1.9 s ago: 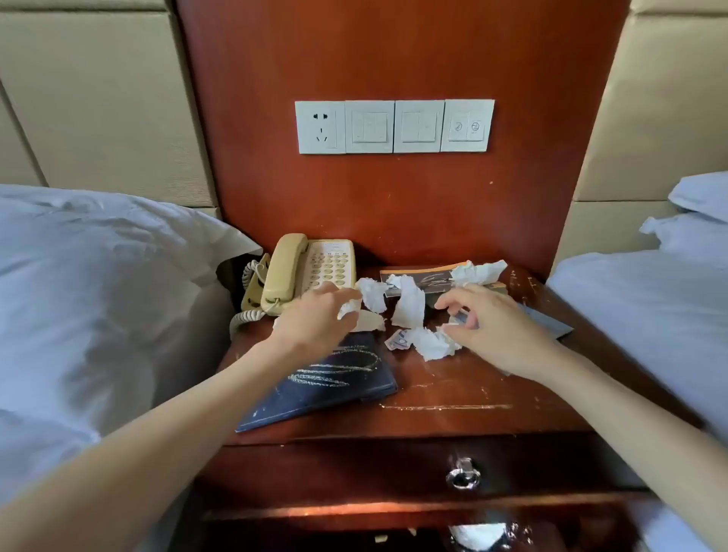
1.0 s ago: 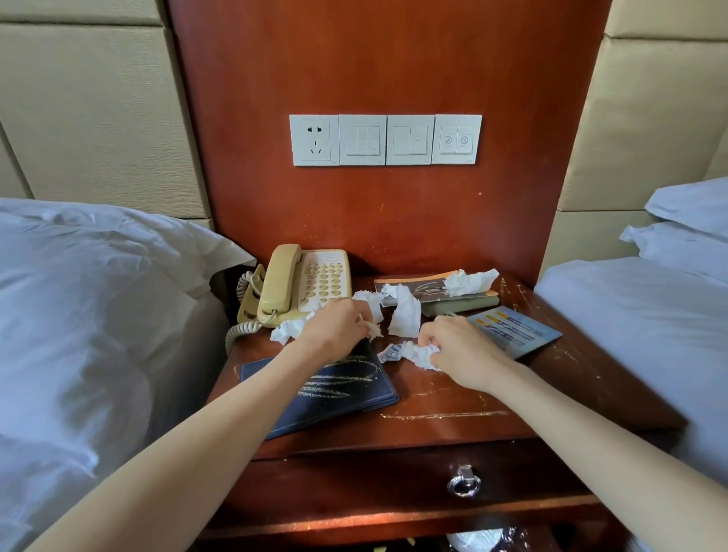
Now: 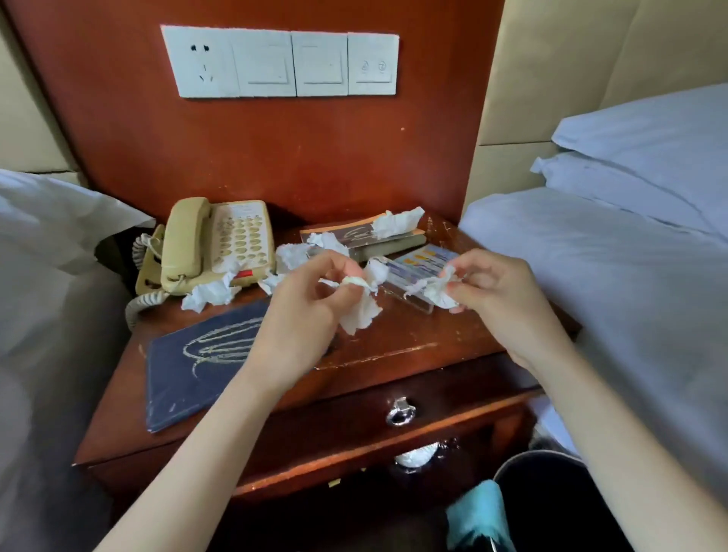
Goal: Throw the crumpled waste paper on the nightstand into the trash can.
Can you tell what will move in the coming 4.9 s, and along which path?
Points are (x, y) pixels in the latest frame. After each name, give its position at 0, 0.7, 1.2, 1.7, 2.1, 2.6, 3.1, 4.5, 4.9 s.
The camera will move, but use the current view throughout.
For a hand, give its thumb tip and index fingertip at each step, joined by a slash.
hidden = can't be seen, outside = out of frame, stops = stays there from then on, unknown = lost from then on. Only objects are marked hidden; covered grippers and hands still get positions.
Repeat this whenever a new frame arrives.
crumpled white tissue: (359, 303) (570, 443) outside stops
crumpled white tissue: (439, 290) (624, 483) outside stops
ragged white tissue: (212, 291) (212, 291) (212, 291) (212, 291) (212, 291) (212, 291) (233, 275) (287, 280) (467, 355)
small blue and white wrapper: (326, 306) (326, 306) (326, 306) (326, 306) (326, 306) (326, 306) (321, 308) (353, 266) (534, 363)
left hand: (357, 280)/(363, 285) (547, 440)/(557, 440) (543, 486)/(552, 467) (489, 389)/(506, 394) (372, 321)/(379, 326) (224, 285)/(228, 273) (241, 292)/(234, 277) (296, 243)/(293, 256) (453, 323)/(461, 335)
right hand: (443, 287)/(434, 275) (619, 478)/(622, 468) (637, 531)/(632, 510) (539, 407)/(536, 396) (433, 327)/(430, 322) (326, 282)/(311, 277) (319, 305)/(310, 289) (356, 255)/(364, 260) (538, 364)/(536, 357)

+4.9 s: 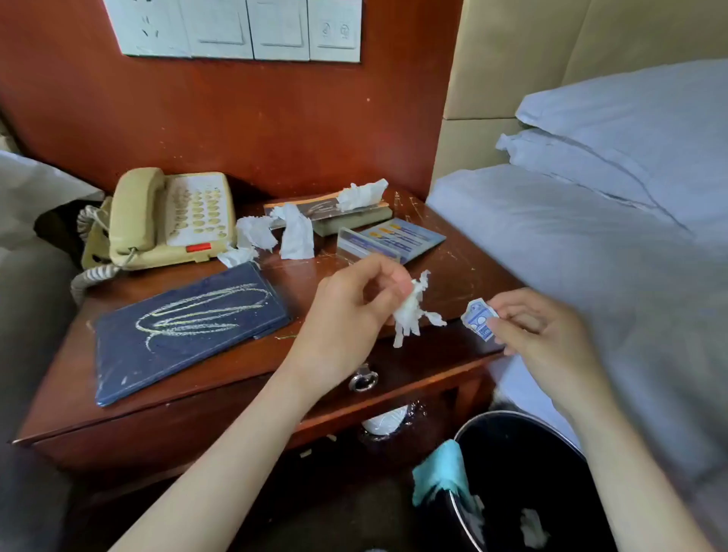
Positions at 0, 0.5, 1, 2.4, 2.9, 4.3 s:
ragged white tissue: (411, 310) (523, 440) (498, 509) stops
small blue and white wrapper: (479, 319) (567, 443) (522, 495) hidden hidden hidden
long white tissue piece: (295, 232) (295, 232) (295, 232) (287, 229) (296, 174) (491, 481)
wide crumpled white tissue: (362, 195) (362, 195) (362, 195) (348, 192) (381, 175) (550, 501)
left hand: (403, 284)/(410, 294) (504, 432)/(527, 423) (462, 355)/(482, 352) (280, 213)/(287, 207) (282, 157)/(284, 178) (478, 421)/(497, 412)
right hand: (486, 323)/(483, 314) (576, 434)/(567, 424) (520, 367)/(516, 358) (360, 192)/(349, 188) (380, 158)/(370, 155) (547, 441)/(549, 426)

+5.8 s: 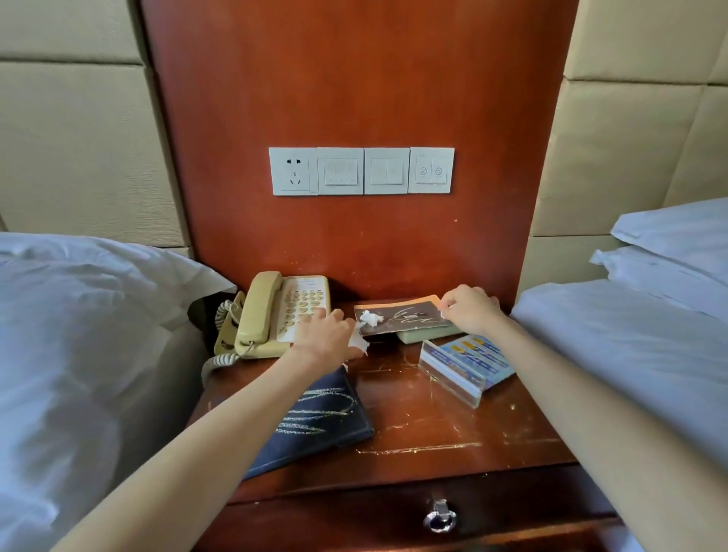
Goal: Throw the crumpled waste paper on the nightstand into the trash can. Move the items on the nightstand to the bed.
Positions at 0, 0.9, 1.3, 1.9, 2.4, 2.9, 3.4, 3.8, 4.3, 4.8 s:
torn white tissue piece: (357, 339) (345, 336) (318, 334) (321, 329) (443, 424) outside outside outside hidden hidden
small white tissue scrap: (323, 359) (323, 359) (323, 359) (321, 335) (434, 417) outside hidden hidden hidden hidden
small white tissue wad: (371, 318) (372, 317) (373, 299) (415, 310) (554, 414) outside outside hidden hidden hidden
left hand: (362, 348)/(349, 324) (342, 335)/(341, 332) (315, 340)/(320, 328) (327, 324)/(325, 329) (447, 389)/(430, 406) outside outside (501, 521)/(528, 537) (304, 415)/(322, 417) (350, 359)/(356, 345)
right hand: (446, 308)/(437, 313) (379, 319)/(371, 320) (377, 302)/(365, 288) (413, 307)/(409, 300) (550, 421)/(558, 410) outside outside (579, 532)/(572, 528) (418, 394)/(409, 391) (441, 365)/(433, 343)

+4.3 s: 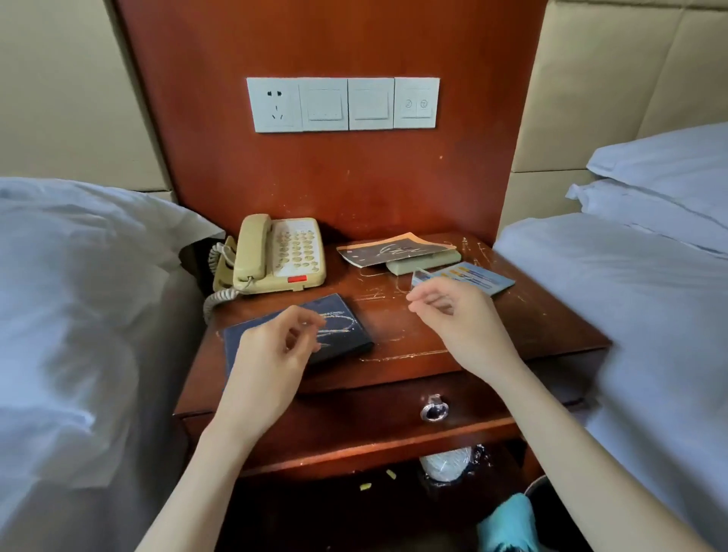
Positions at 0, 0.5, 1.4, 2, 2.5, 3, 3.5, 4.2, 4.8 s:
dark blue folder: (301, 336) (301, 336) (299, 334) (421, 226) (608, 207) (625, 243) (628, 256) (641, 257) (641, 257)
left hand: (309, 326)/(326, 326) (346, 280)/(351, 269) (251, 328)/(250, 320) (355, 238)/(358, 218) (536, 203)/(543, 194) (575, 227)/(584, 220) (557, 228)/(567, 220) (413, 224)/(420, 231) (348, 247)/(350, 264)
right hand: (412, 304)/(404, 300) (431, 282)/(423, 262) (349, 350)/(342, 305) (461, 258)/(476, 204) (650, 241)/(686, 195) (701, 271)/(700, 236) (685, 261)/(688, 228) (509, 230)/(507, 224) (447, 248)/(444, 250)

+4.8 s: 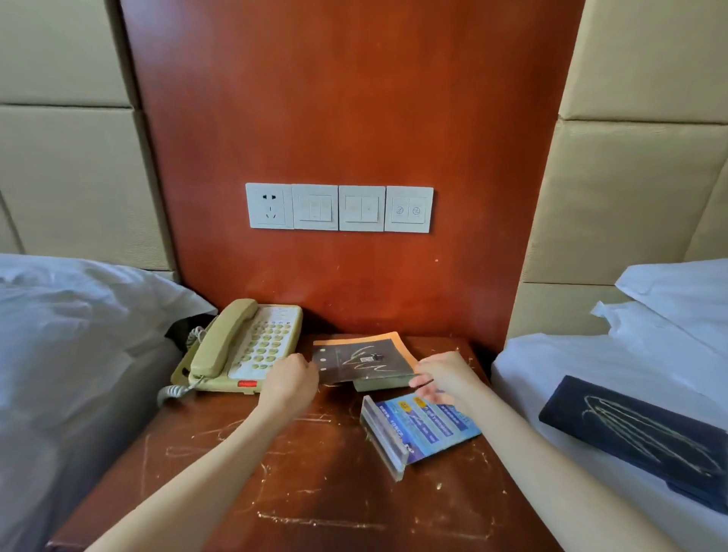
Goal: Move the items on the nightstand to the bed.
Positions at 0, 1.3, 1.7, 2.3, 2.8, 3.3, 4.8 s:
dark brochure with orange edge: (364, 359) (627, 374) (643, 412) (642, 428) stops
acrylic sign stand with blue card: (417, 426) (417, 426) (417, 426) (417, 426) (417, 426) (399, 426) (655, 419)
left hand: (305, 360)/(305, 377) (525, 384)/(551, 387) (555, 403)/(563, 417) (516, 369)/(530, 372) (378, 372)/(393, 364) (362, 401)/(368, 402) (605, 396)/(603, 400)
right hand: (419, 372)/(417, 371) outside/(720, 427) outside (675, 422)/(660, 419) (485, 413)/(470, 401) (395, 451)/(403, 462) outside/(724, 425)

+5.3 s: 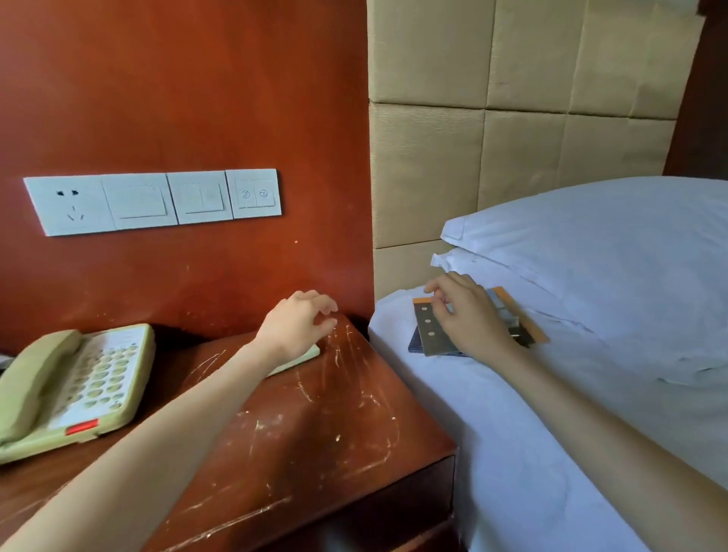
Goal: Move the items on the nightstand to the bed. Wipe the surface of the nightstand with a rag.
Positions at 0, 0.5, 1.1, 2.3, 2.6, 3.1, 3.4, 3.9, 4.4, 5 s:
pale green remote control: (292, 360) (292, 360) (264, 362) (484, 298) (478, 309) stops
left hand: (334, 315)/(335, 307) (248, 368)/(236, 336) (250, 375)/(237, 355) (443, 308)/(437, 294) (432, 308)/(436, 304) (382, 297)/(398, 303) (349, 344)/(367, 353) (327, 465)/(342, 479) outside outside
right hand: (439, 295)/(428, 294) (304, 338)/(302, 319) (314, 346)/(282, 329) (509, 305)/(497, 268) (500, 306)/(495, 291) (484, 278)/(474, 273) (433, 313)/(424, 313) (410, 450)/(391, 452) outside outside

